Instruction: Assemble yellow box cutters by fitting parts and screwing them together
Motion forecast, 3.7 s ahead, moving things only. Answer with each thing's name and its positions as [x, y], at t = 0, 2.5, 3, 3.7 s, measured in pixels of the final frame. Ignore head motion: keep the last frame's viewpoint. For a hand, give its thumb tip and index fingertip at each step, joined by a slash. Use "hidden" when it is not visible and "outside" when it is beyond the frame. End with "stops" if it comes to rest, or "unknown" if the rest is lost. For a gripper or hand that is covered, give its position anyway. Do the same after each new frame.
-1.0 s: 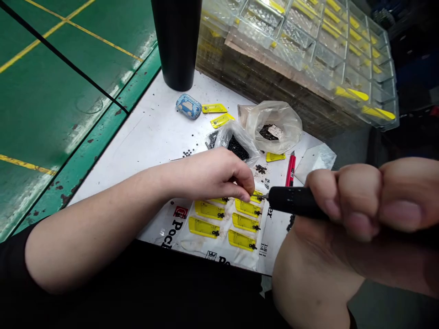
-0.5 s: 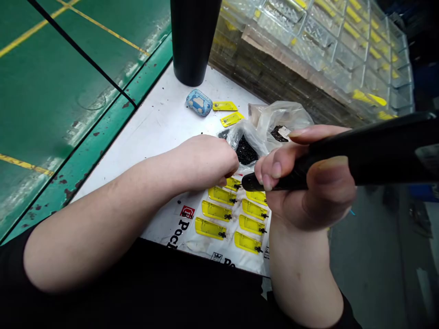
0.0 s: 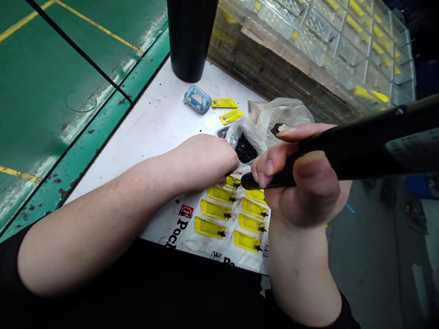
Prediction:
black electric screwdriver: [350, 152] hidden outside outside
left hand: [220, 177]/[220, 179] [220, 177]/[218, 175] [250, 162]/[240, 159] [243, 156]/[237, 154]

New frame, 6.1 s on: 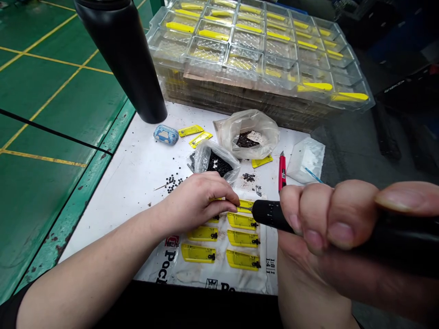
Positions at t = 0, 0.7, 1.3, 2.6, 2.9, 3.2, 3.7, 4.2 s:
black electric screwdriver: [364, 228] hidden hidden [226, 221] [236, 226] [250, 239] [267, 247] [287, 242]
left hand: [239, 207]/[239, 209] [240, 215]/[241, 216] [196, 216]/[196, 218] [199, 211]/[193, 216] [198, 214]/[194, 215] stops

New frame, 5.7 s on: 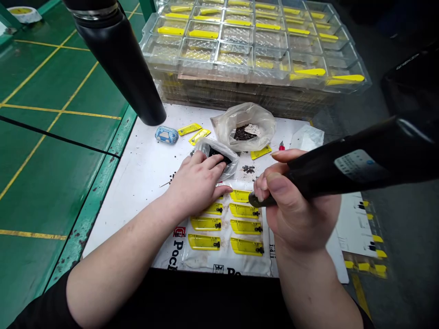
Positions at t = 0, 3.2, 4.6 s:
black electric screwdriver: [350, 166] [213, 255] [203, 257]
left hand: [229, 187]/[225, 164] [207, 228]/[198, 228] [210, 227]/[197, 226]
right hand: [268, 175]/[277, 156] [227, 323]/[203, 223] [202, 298]/[200, 250]

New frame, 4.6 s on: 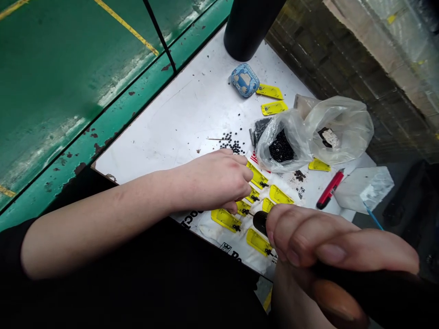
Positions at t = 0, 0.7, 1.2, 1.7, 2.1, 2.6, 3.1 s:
black electric screwdriver: [357, 279] [353, 291] [347, 287] [430, 315] hidden hidden hidden
left hand: [241, 208]/[228, 199] [240, 208]/[228, 199] [242, 210]/[227, 199] [240, 214]/[229, 201] [270, 206]/[259, 195] [280, 175]/[281, 156] [292, 148]/[293, 148]
right hand: outside/[336, 261] outside/[360, 264] [330, 322]/[337, 270] [349, 291]/[368, 254] unknown

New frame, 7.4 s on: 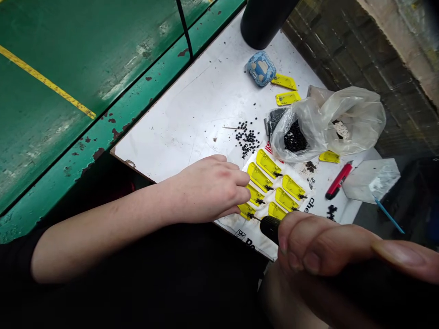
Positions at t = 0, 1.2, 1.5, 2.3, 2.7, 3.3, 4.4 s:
black electric screwdriver: [357, 283] [358, 296] [358, 299] [359, 304] [381, 280] outside hidden
left hand: [245, 209]/[232, 203] [248, 212]/[233, 203] [248, 212]/[231, 203] [247, 212]/[231, 204] [241, 210]/[233, 201] [247, 215]/[247, 207] [260, 186]/[264, 181]

